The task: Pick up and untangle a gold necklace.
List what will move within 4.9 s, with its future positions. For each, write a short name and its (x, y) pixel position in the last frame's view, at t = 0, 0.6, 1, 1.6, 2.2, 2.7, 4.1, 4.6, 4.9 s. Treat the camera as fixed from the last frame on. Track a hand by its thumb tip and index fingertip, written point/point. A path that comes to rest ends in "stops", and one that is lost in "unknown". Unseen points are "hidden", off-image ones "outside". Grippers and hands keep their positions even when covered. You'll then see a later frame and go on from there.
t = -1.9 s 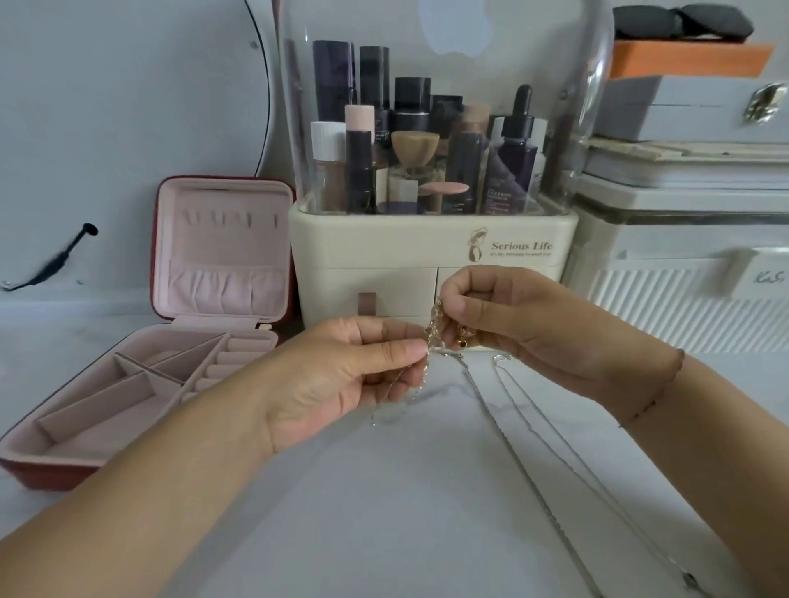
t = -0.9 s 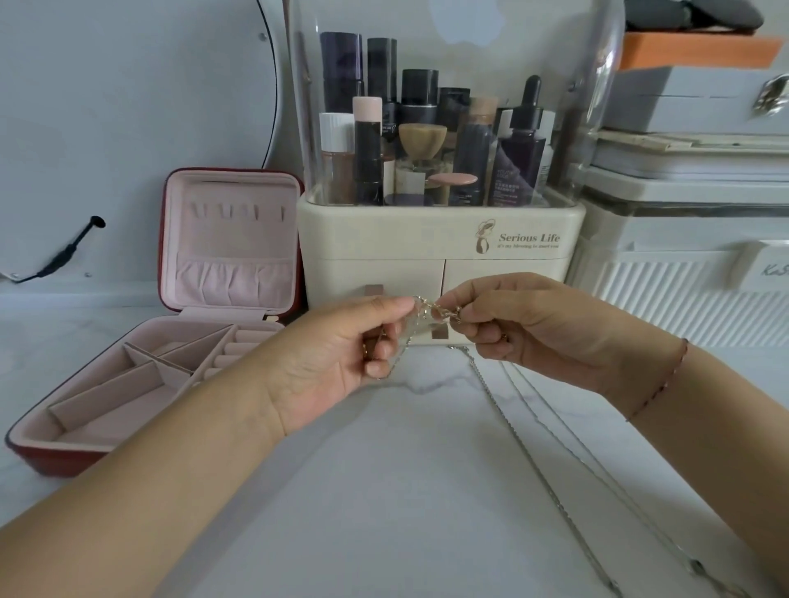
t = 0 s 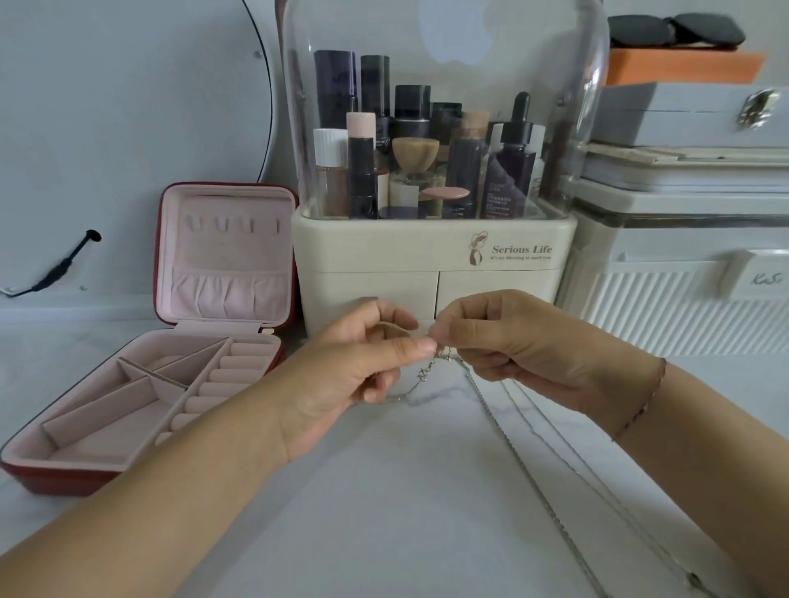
tangled gold necklace: (433, 354) (415, 330) (425, 325) (430, 331) (423, 328) (419, 349) (437, 360) (421, 364) (435, 354)
left hand: (446, 363)/(425, 331) (412, 325)/(408, 337) (409, 307)/(390, 334) (419, 344)/(417, 344) (385, 331)/(378, 310) (380, 334)/(385, 315) (448, 352)/(463, 356) (432, 344)/(427, 337) (427, 361)/(433, 343)
right hand: (428, 338)/(447, 349) (427, 340)/(429, 347) (437, 311)/(470, 328) (434, 305)/(425, 328) (453, 311)/(445, 287) (436, 350)/(441, 361) (433, 319)/(443, 331) (430, 352)/(423, 352) (429, 325)/(455, 328)

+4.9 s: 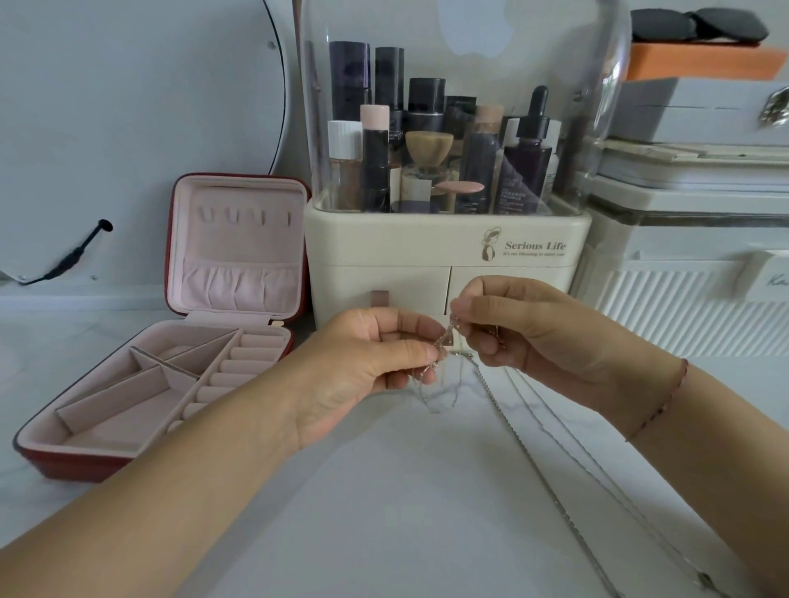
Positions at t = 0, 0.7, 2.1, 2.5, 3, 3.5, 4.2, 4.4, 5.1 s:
tangled gold necklace: (446, 349) (459, 350) (443, 324) (438, 317) (445, 315) (447, 300) (469, 292) (477, 299) (432, 299)
left hand: (438, 356)/(444, 338) (430, 360)/(442, 350) (419, 323)/(422, 317) (408, 305)/(397, 326) (421, 352)/(405, 343) (405, 332)/(423, 311) (449, 324)/(443, 316) (436, 292)/(406, 339) (376, 270)/(379, 283)
right hand: (442, 319)/(468, 323) (458, 313)/(456, 304) (458, 300)/(464, 314) (464, 310)/(468, 315) (478, 280)/(470, 291) (482, 271)/(480, 281) (492, 254)/(484, 271) (491, 259)/(473, 275) (458, 314)/(474, 322)

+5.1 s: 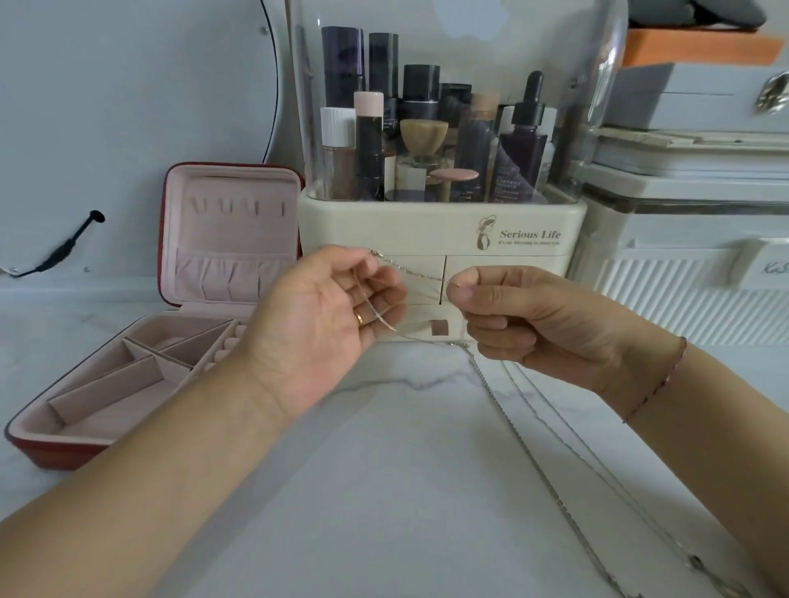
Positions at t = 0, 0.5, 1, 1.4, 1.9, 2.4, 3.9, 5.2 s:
tangled gold necklace: (425, 286) (436, 281) (461, 316) (437, 328) (429, 277) (425, 280) (428, 277) (443, 326)
left hand: (369, 257)/(372, 271) (364, 246)/(358, 283) (440, 301)/(458, 314) (414, 292)/(424, 305) (363, 246)/(366, 262) (368, 254)/(374, 255) (361, 252)/(364, 266) (439, 324)/(445, 325)
right hand: (452, 301)/(467, 309) (468, 271)/(460, 274) (454, 273)/(463, 288) (441, 315)/(442, 321) (480, 288)/(479, 270) (453, 287)/(465, 289) (465, 288)/(456, 306) (450, 302)/(435, 268)

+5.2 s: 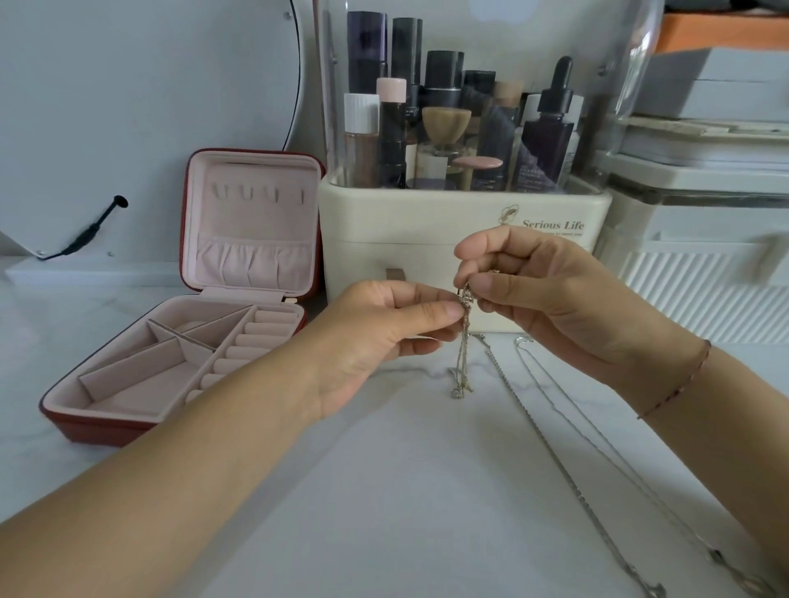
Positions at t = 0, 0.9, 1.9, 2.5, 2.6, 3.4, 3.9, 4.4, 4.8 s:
tangled gold necklace: (465, 314) (449, 319) (450, 319) (453, 322) (451, 322) (447, 316) stops
left hand: (461, 312)/(466, 314) (452, 286)/(454, 298) (448, 293)/(455, 295) (442, 296)/(448, 300) (442, 298)/(447, 303) (446, 304)/(453, 305) (447, 297)/(448, 302) (445, 310)/(441, 313) (444, 309)/(442, 313)
right hand: (472, 290)/(458, 255) (458, 315)/(446, 313) (460, 303)/(454, 301) (453, 302)/(467, 296) (456, 303)/(461, 304) (448, 290)/(438, 287) (445, 293)/(437, 292) (438, 305)/(441, 307) (443, 315)/(448, 315)

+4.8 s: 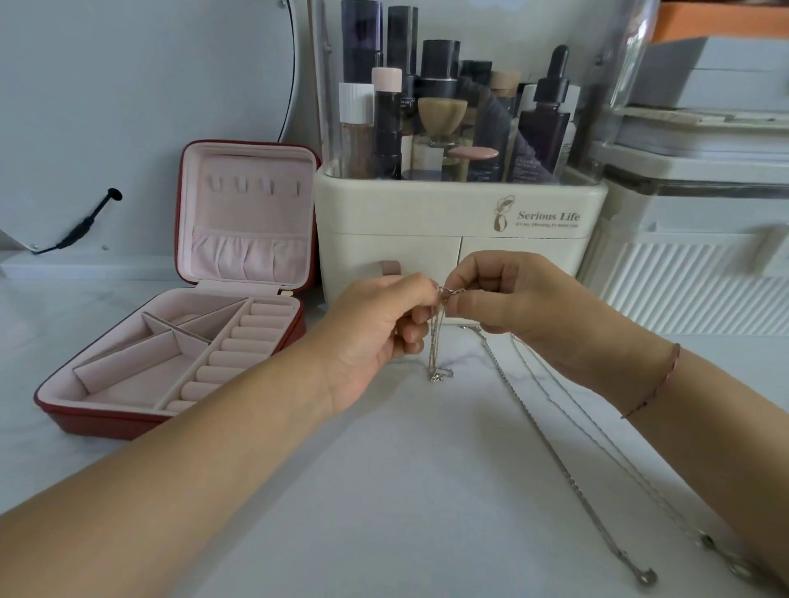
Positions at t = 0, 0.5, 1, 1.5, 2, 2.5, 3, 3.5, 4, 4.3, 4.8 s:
tangled gold necklace: (440, 311) (442, 310) (439, 302) (440, 312) (448, 321) (439, 310) (467, 310) (476, 313) (455, 299) (439, 248) (450, 276)
left hand: (439, 301)/(437, 304) (443, 287)/(442, 292) (449, 286)/(432, 291) (450, 296)/(435, 293) (460, 302)/(451, 314) (442, 282)/(444, 310) (459, 313)/(460, 320) (479, 302)/(485, 310) (439, 262)/(435, 270) (360, 197)/(362, 212) (385, 243)/(398, 262)
right hand: (438, 307)/(443, 306) (449, 314)/(457, 312) (449, 305)/(442, 300) (453, 302)/(454, 293) (458, 285)/(474, 292) (445, 294)/(452, 296) (473, 252)/(484, 259) (471, 257)/(468, 266) (466, 269)/(467, 278) (465, 266)/(479, 293) (483, 259)/(471, 268)

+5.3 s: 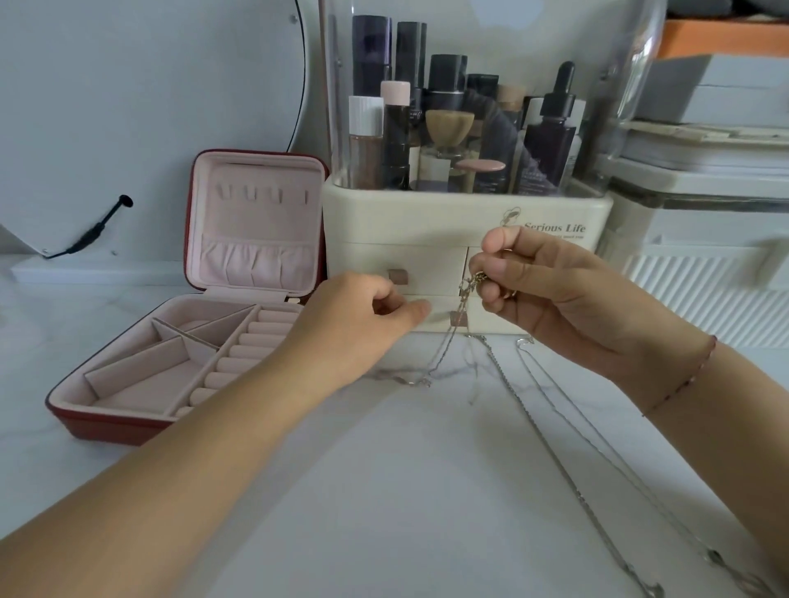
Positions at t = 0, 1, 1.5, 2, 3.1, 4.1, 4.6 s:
tangled gold necklace: (466, 300) (462, 312) (450, 317) (450, 321) (454, 326) (459, 300) (455, 285)
left hand: (429, 298)/(409, 322) (463, 307)/(467, 301) (450, 304)/(449, 300) (449, 308)/(455, 309) (448, 312)/(453, 310) (458, 281)/(472, 313) (429, 255)/(440, 292)
right hand: (487, 272)/(484, 250) (481, 275)/(480, 258) (459, 303)/(449, 297) (456, 306)/(454, 307) (446, 318)/(451, 322) (483, 268)/(471, 280) (484, 261)/(480, 271)

